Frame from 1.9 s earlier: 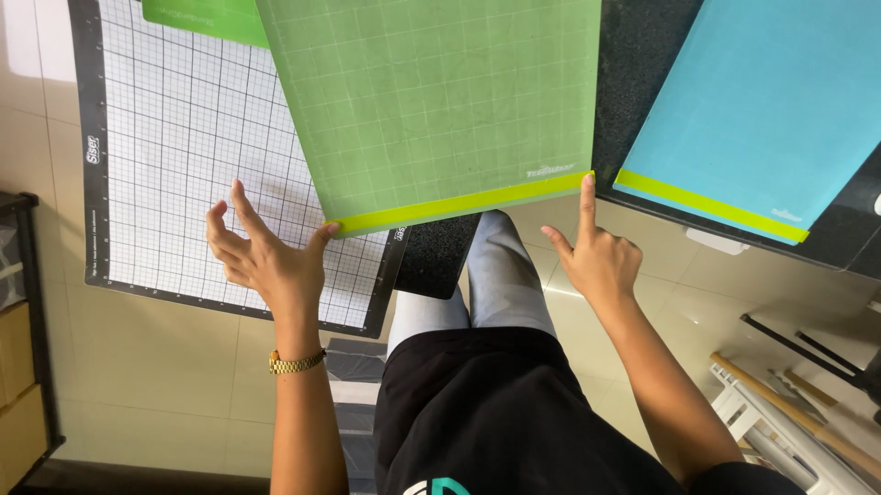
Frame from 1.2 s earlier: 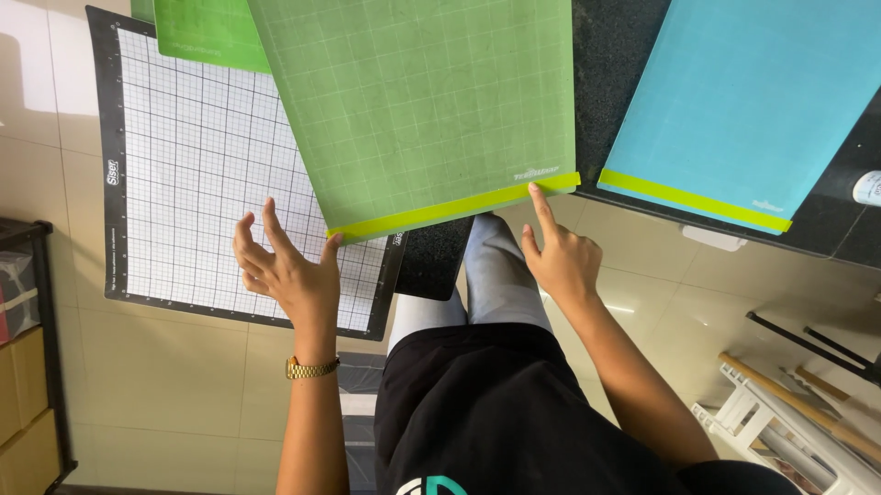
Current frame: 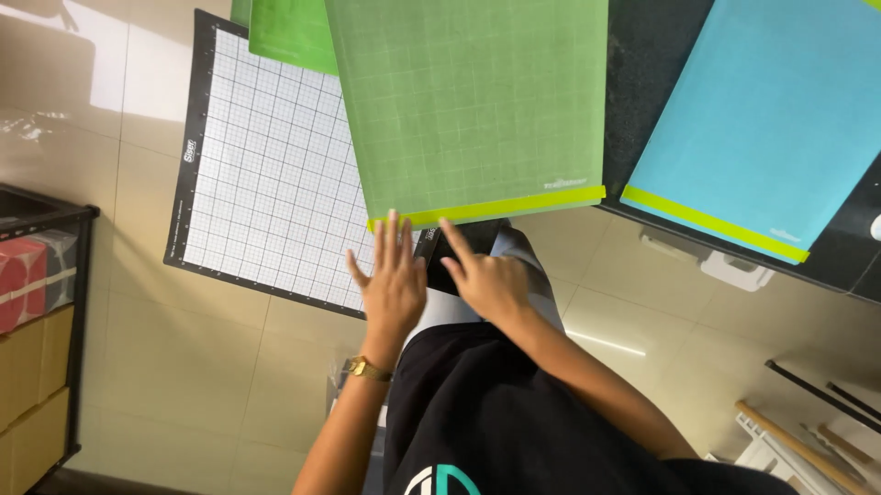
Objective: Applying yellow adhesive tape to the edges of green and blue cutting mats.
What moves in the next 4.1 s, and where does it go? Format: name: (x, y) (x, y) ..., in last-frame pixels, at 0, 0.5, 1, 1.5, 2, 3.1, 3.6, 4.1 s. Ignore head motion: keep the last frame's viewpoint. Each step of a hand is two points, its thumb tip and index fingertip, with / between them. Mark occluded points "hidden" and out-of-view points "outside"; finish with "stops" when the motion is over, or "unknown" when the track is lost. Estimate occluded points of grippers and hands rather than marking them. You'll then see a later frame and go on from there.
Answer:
pale green cutting mat: (472, 76) (472, 76) (472, 76) (476, 81) (515, 62) (526, 75) (548, 44) (482, 61)
left hand: (424, 257)/(409, 222) (411, 264)/(371, 229) (399, 262)/(370, 231) (414, 272)/(385, 235) (423, 254)/(360, 211) (346, 121)/(338, 62) (314, 81)/(292, 26) (870, 441)/outside
right hand: (444, 265)/(442, 221) (525, 235)/(534, 197) (598, 229)/(610, 205) (568, 198)/(565, 208) (614, 193)/(609, 195) (616, 177)/(627, 173) (596, 192)/(596, 180) (633, 249)/(626, 238)

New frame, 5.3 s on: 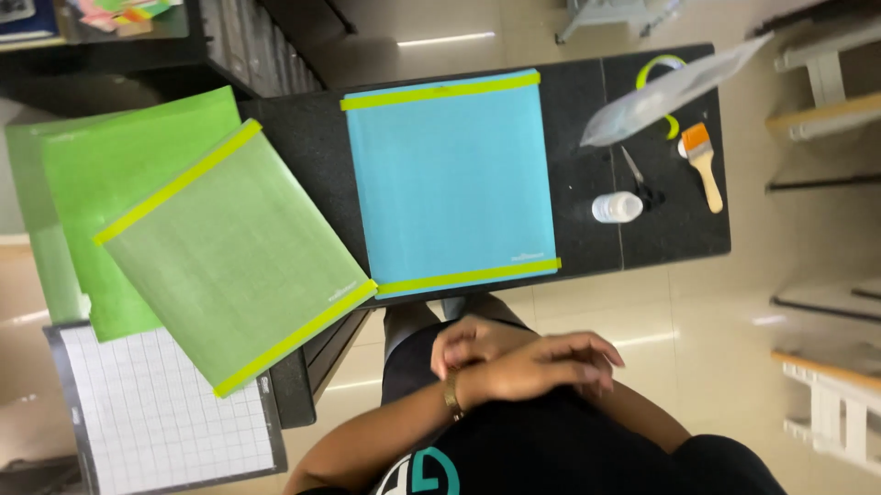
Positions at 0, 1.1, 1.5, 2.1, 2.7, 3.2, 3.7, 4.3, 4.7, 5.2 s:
yellow tape strip: (468, 276) (494, 277) (490, 279) (491, 280) (467, 283) (469, 283) (437, 293) (398, 294) (386, 301) (382, 303)
left hand: (597, 371)/(620, 364) (556, 246)/(559, 249) (557, 247)/(557, 253) (560, 233)/(554, 251) (533, 244)/(565, 231) (473, 295)/(473, 274) (471, 291)/(466, 266) (418, 293)/(414, 277) (409, 291)/(415, 267) (420, 295)/(418, 264)
right hand: (519, 268)/(515, 255) (566, 271)/(563, 261) (560, 268)/(563, 263) (517, 299)/(518, 302) (484, 326)/(493, 321) (489, 320)/(497, 319) (497, 333)/(501, 333) (468, 339)/(469, 336) (469, 344)/(468, 345) (454, 358)/(454, 354)

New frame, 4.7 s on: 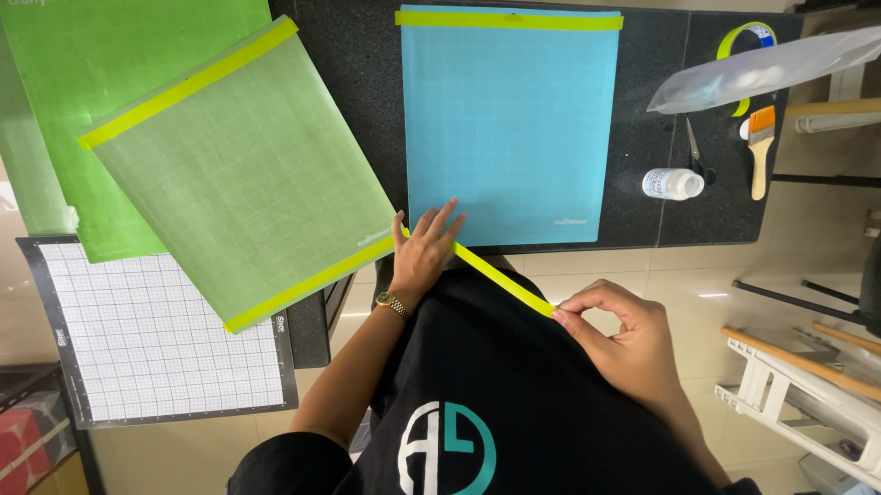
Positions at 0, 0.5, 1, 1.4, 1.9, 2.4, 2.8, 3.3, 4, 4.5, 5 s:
yellow tape strip: (475, 260) (476, 262) (468, 274) (483, 261) (462, 276) (477, 291) (510, 349) (629, 351) (607, 265) (616, 289) (597, 276)
left hand: (448, 241)/(461, 217) (457, 246)/(463, 214) (468, 246)/(455, 204) (458, 252)/(437, 239) (438, 244)/(438, 232) (435, 248)/(427, 238) (338, 230)/(399, 174) (527, 343)/(550, 331) (443, 248)/(443, 235) (423, 276)/(430, 292) (429, 320)/(382, 261)
right hand: (559, 313)/(560, 315) (549, 328)/(551, 324) (542, 342)/(545, 336) (580, 279)/(584, 269) (545, 309)/(549, 310) (597, 348)/(609, 330) (640, 385)/(661, 357) (746, 345)/(776, 333) (788, 328)/(815, 317) (801, 268)/(839, 260) (774, 220)/(804, 219)

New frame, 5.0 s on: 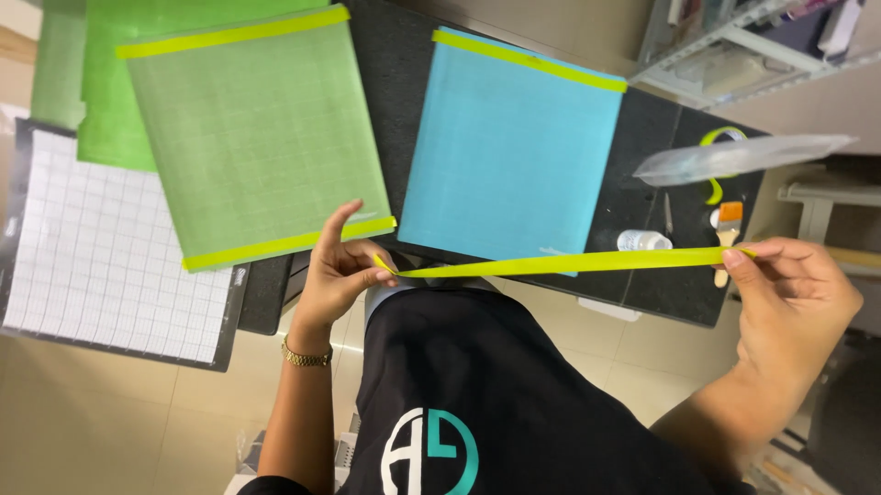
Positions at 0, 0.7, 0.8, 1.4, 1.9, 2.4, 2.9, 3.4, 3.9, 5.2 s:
yellow tape strip: (557, 264) (313, 267) (278, 251) (162, 159) (162, 153) stops
left hand: (388, 274)/(360, 202) (246, 411)/(258, 389) (210, 376)/(227, 380) (188, 260)/(190, 262) (188, 252)/(190, 253) stops
right hand: (724, 251)/(750, 250) (392, 136)/(397, 120) (346, 118)/(347, 107) (139, 48)/(134, 35) (135, 48)/(132, 42) stops

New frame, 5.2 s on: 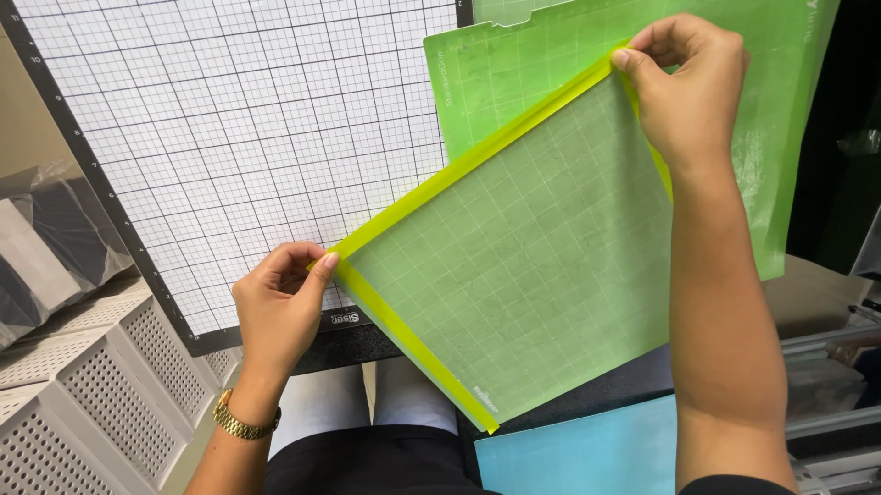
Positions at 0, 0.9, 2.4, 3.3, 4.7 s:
left hand: (332, 257)/(330, 264) (333, 256)/(330, 262) (326, 264)/(319, 260) (333, 262)/(331, 263) (324, 249)/(301, 242)
right hand: (616, 52)/(625, 55) (618, 52)/(626, 58) (505, 167)/(547, 116) (503, 180)/(580, 83) (503, 173)/(554, 85)

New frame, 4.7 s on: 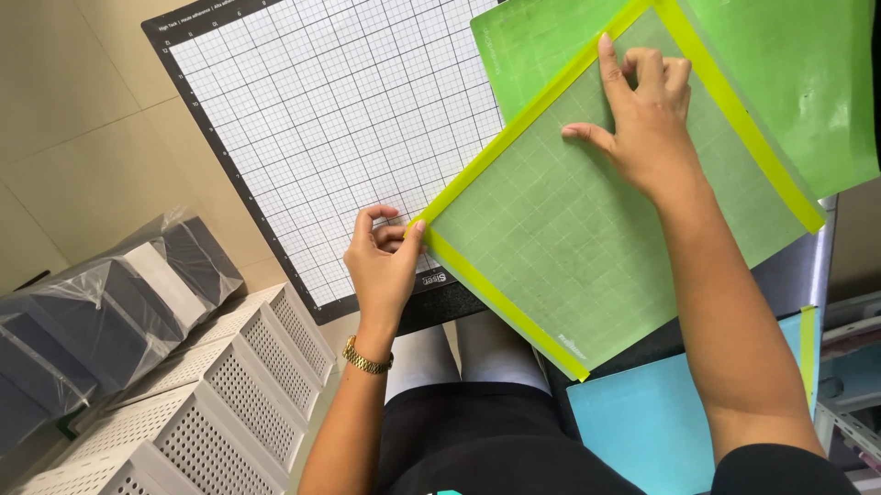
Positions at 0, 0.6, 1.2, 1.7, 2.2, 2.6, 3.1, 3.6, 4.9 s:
yellow tape strip: (523, 118) (522, 115) (526, 115) (537, 117) (514, 103) (549, 96) stops
left hand: (419, 223)/(400, 220) (418, 220)/(397, 219) (420, 222)/(401, 219) (429, 230)/(407, 221) (422, 221)/(393, 197) (449, 232)/(442, 206) (569, 110)/(663, 4) (574, 92)/outside (783, 416)/(821, 416)
right hand: (564, 132)/(602, 41) (562, 128)/(591, 51) (555, 136)/(570, 77) (444, 263)/(436, 222) (454, 267)/(446, 237) (616, 434)/(627, 428) outside outside (801, 453)/(801, 451)

